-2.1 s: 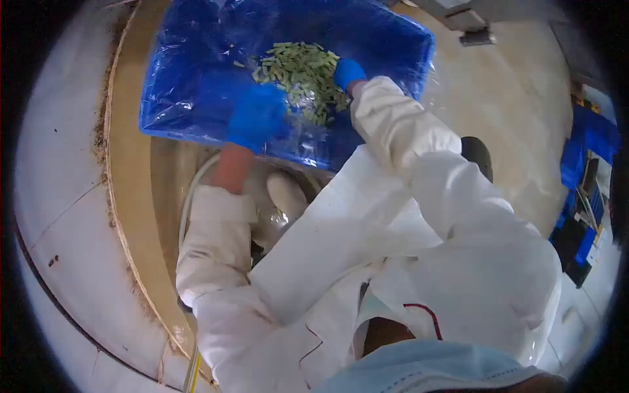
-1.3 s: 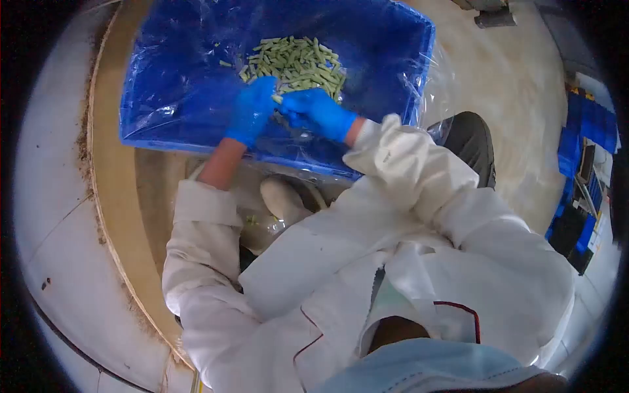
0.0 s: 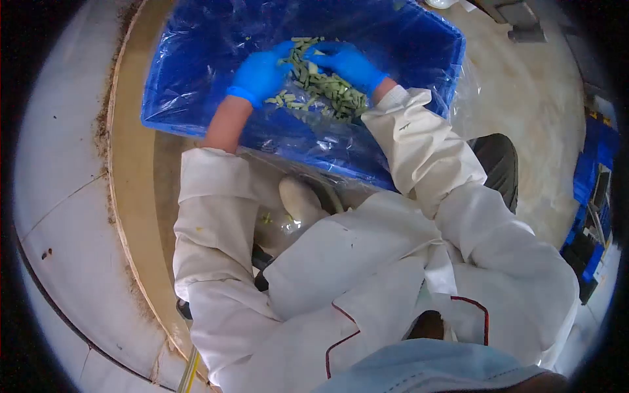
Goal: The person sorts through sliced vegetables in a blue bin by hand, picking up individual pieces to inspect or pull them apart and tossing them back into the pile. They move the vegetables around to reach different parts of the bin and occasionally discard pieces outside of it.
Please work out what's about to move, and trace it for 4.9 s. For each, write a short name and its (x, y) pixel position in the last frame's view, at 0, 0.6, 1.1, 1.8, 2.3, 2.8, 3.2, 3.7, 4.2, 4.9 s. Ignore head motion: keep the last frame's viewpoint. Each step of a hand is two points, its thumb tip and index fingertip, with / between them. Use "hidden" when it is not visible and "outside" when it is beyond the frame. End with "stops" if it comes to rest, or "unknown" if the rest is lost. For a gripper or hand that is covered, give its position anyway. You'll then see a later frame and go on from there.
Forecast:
pile of sliced green vegetables: (319, 86) (305, 71) (338, 72) stops
handful of pale green vegetable pieces: (238, 67) (237, 72) (238, 66) (239, 56) (316, 89) (277, 67) (293, 64) (312, 62) (307, 53) (288, 45)
left hand: (286, 64)/(291, 47) (252, 68)/(248, 63) (268, 81)/(266, 71) (251, 54)/(251, 52) (303, 96)/(314, 83) (275, 76)/(273, 63) (281, 63)/(275, 49) (298, 71)/(303, 58) (310, 60)/(314, 47) (290, 51)/(295, 36)
right hand: (311, 57)/(309, 56) (306, 65)/(301, 57) (286, 92)/(288, 87) (327, 84)/(332, 86) (317, 99)/(316, 100) (348, 67)/(350, 64) (357, 56)/(356, 50) (335, 63)/(324, 51) (325, 57)/(324, 46) (316, 70)/(307, 61)

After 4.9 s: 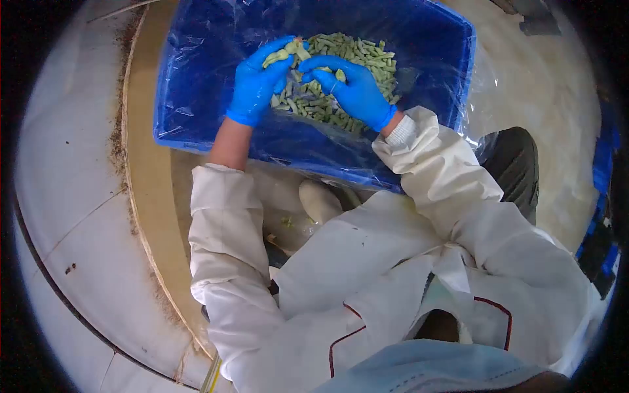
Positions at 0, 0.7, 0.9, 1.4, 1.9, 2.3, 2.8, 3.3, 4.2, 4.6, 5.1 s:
handful of pale green vegetable pieces: (285, 53) (276, 53) (288, 65) (288, 71) (287, 79) (252, 68) (294, 74) (349, 87) hidden hidden hidden
left hand: (288, 59)/(291, 43) (274, 61)/(274, 44) (274, 73)/(287, 52) (274, 77)/(282, 62) (270, 78)/(274, 64) (254, 73)/(254, 60) (304, 67)/(304, 52) (341, 91)/(348, 90) (329, 137)/(335, 131) (215, 205)/(211, 183) (304, 101)/(313, 86)
right hand: (315, 77)/(305, 68) (341, 46)/(334, 54) (317, 54)/(304, 55) (298, 69)/(299, 63) (315, 84)/(318, 78) (487, 83)/(482, 71) (399, 92)/(382, 82) (358, 89)/(342, 69) (347, 99)/(338, 100) (386, 62)/(391, 64) (321, 101)/(319, 91)

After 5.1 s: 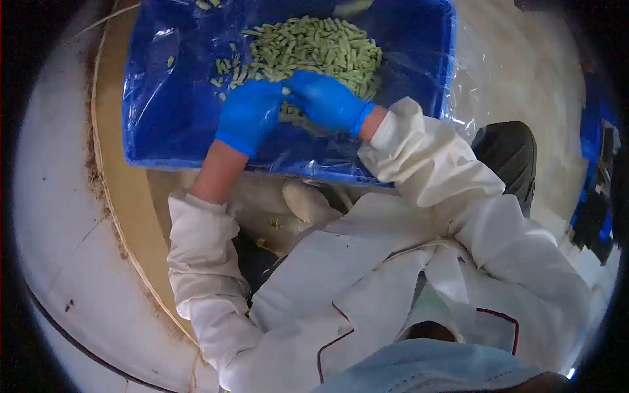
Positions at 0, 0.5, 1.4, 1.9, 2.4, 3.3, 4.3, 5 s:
handful of pale green vegetable pieces: hidden hidden (286, 100) (189, 72) (284, 74) (212, 84) (162, 101) (169, 124)
left hand: (270, 101)/(277, 85) (226, 89)/(214, 74) (271, 100)/(276, 91) (187, 64)/(206, 66) (275, 76)/(276, 61) (234, 83)/(230, 78) (190, 92)/(185, 85) (251, 125)/(252, 115)
right hand: (288, 99)/(285, 89) (315, 75)/(316, 70) (280, 109)/(281, 99) (307, 68)/(311, 76) (298, 82)/(300, 75) (321, 53)/(317, 46) (253, 90)/(248, 89) (258, 111)/(258, 113)

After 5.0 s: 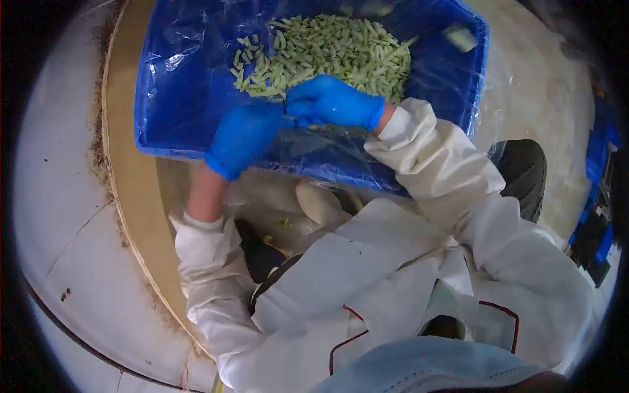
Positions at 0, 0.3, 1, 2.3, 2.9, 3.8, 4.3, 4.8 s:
left hand: (278, 123)/(279, 112) (207, 128)/(216, 118) (263, 117)/(265, 102) (299, 85)/(295, 78) (289, 60)/(288, 39) (258, 64)/(247, 45) (290, 95)/(302, 82) (246, 67)/(260, 47)
right hand: (288, 109)/(287, 111) (276, 92)/(273, 105) (274, 108)/(268, 98) (304, 88)/(314, 83) (356, 63)/(357, 58) (387, 55)/(392, 54) (303, 78)/(299, 88) (360, 39)/(363, 39)

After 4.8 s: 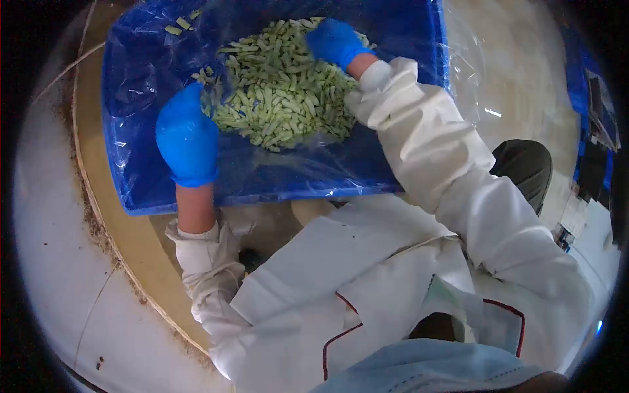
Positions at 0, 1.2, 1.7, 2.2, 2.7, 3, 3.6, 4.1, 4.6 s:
pile of sliced green vegetables: (285, 86) (285, 86) (285, 86) (285, 86) (285, 86) (285, 86) (275, 62) (265, 87) (251, 97)
small bunch of green vegetable slices: hidden hidden (270, 113) (249, 135) (276, 215) (261, 147) hidden hidden hidden
left hand: (201, 109)/(207, 85) (266, 128)/(264, 116) (267, 124)/(272, 108) (241, 145)/(246, 134) (261, 202)/(261, 184) (205, 140)/(185, 122) (174, 123)/(170, 123) (169, 129)/(168, 133) (153, 131)/(148, 130)
right hand: (308, 43)/(312, 42) (284, 121)/(280, 114) (285, 121)/(280, 111) (272, 151)/(265, 133) (292, 226)/(275, 223) (281, 159)/(276, 154) (207, 109)/(200, 80) (294, 98)/(294, 91) (237, 56)/(227, 50)

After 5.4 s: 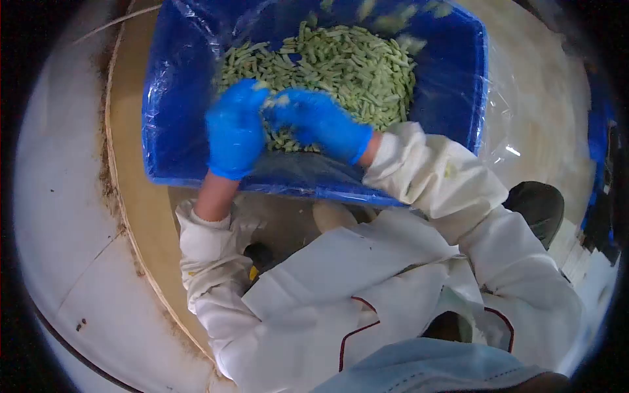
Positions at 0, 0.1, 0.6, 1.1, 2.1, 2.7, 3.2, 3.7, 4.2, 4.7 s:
pile of sliced green vegetables: (329, 77) (329, 77) (311, 90) (298, 95) (325, 80) (325, 80) (325, 80) (282, 98) (304, 86) (304, 86)
handful of pale green vegetable pieces: (269, 96) (219, 70) (196, 86) (190, 94) (186, 99) (174, 104) (165, 110) (167, 110) (177, 105) (279, 111)
left hand: (258, 95)/(261, 86) (223, 83)/(229, 73) (204, 83)/(205, 75) (200, 87)/(194, 80) (198, 86)/(198, 78) (267, 127)/(267, 101) (186, 95)/(179, 86) (177, 96)/(171, 90) (188, 96)/(182, 89) (266, 110)/(265, 89)
right hand: (275, 121)/(271, 115) (266, 141)/(261, 138) (349, 74)/(349, 52) (302, 30)/(304, 23) (344, 98)/(342, 85) (279, 127)/(268, 111) (332, 115)/(329, 111) (268, 87)/(270, 65) (339, 92)/(339, 84) (309, 112)/(307, 103)

